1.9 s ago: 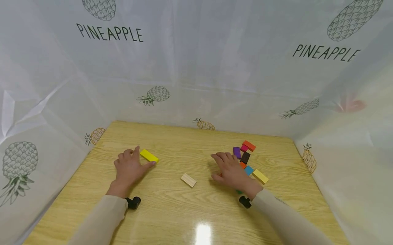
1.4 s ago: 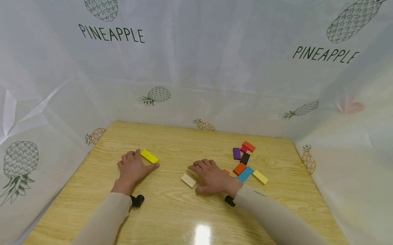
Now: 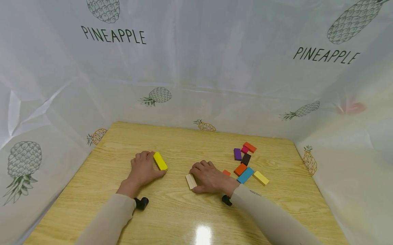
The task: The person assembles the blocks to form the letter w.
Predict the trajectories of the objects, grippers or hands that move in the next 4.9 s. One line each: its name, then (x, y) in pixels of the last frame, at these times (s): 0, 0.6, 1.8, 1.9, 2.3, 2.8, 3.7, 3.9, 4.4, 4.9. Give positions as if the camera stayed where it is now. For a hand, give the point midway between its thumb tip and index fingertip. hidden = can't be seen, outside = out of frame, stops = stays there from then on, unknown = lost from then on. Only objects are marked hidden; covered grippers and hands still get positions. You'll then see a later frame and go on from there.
long bright yellow block: (160, 161) (174, 177) stops
natural wood block: (192, 181) (192, 181) (192, 180) (192, 177) (189, 165) (175, 157) (172, 157) (172, 158) stops
left hand: (158, 164) (174, 180) stops
right hand: (191, 184) (192, 184) (193, 182) (193, 179) (190, 167) (177, 159) (173, 158) stops

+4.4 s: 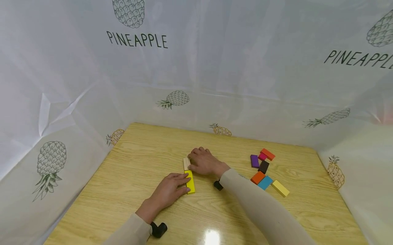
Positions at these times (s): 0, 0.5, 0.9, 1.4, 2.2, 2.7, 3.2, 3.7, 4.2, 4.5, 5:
small coral square block: (244, 182) (244, 182) (244, 182) (244, 182) (244, 182) (244, 182) (244, 182) (243, 182) (234, 182) (228, 182) (216, 183)
left hand: (190, 186) (190, 186) (187, 179) stops
right hand: (188, 163) (188, 164) (190, 164) (198, 166) (220, 173) (241, 177) (249, 186) (248, 187) (239, 185) (232, 185) (221, 186)

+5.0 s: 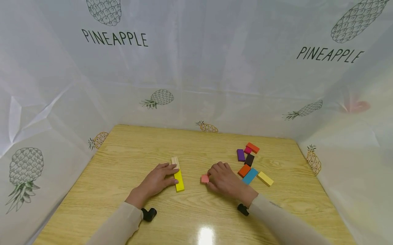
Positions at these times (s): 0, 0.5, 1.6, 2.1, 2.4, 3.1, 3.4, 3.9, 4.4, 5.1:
small coral square block: (204, 179) (194, 186) (188, 193) stops
wide orange block: (244, 171) (244, 171) (244, 171) (244, 171) (244, 171) (244, 171) (244, 171) (244, 170) (244, 170) (233, 168)
right hand: (209, 181) (198, 188) (192, 194) (196, 191) (216, 181) (247, 172) (248, 172) (250, 177) (249, 177) (238, 175)

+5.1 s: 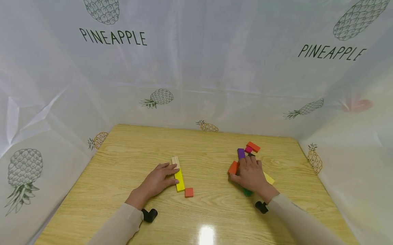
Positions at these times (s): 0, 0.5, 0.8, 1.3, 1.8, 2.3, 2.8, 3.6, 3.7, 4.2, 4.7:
wide orange block: (233, 168) (213, 171) (206, 175) (200, 180) stops
right hand: (239, 174) (217, 175) (209, 179) (203, 184) (200, 185) (201, 186) (201, 185) (201, 181) (202, 179) (214, 169) (233, 160)

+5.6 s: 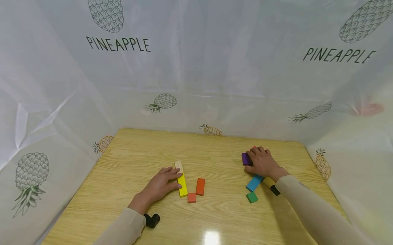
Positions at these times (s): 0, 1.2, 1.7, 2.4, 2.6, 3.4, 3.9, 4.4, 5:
purple block: (246, 159) (239, 160) (225, 163) (207, 165) (205, 167) (202, 168) stops
right hand: (249, 161) (244, 162) (229, 165) (210, 168) (208, 169) (205, 170) stops

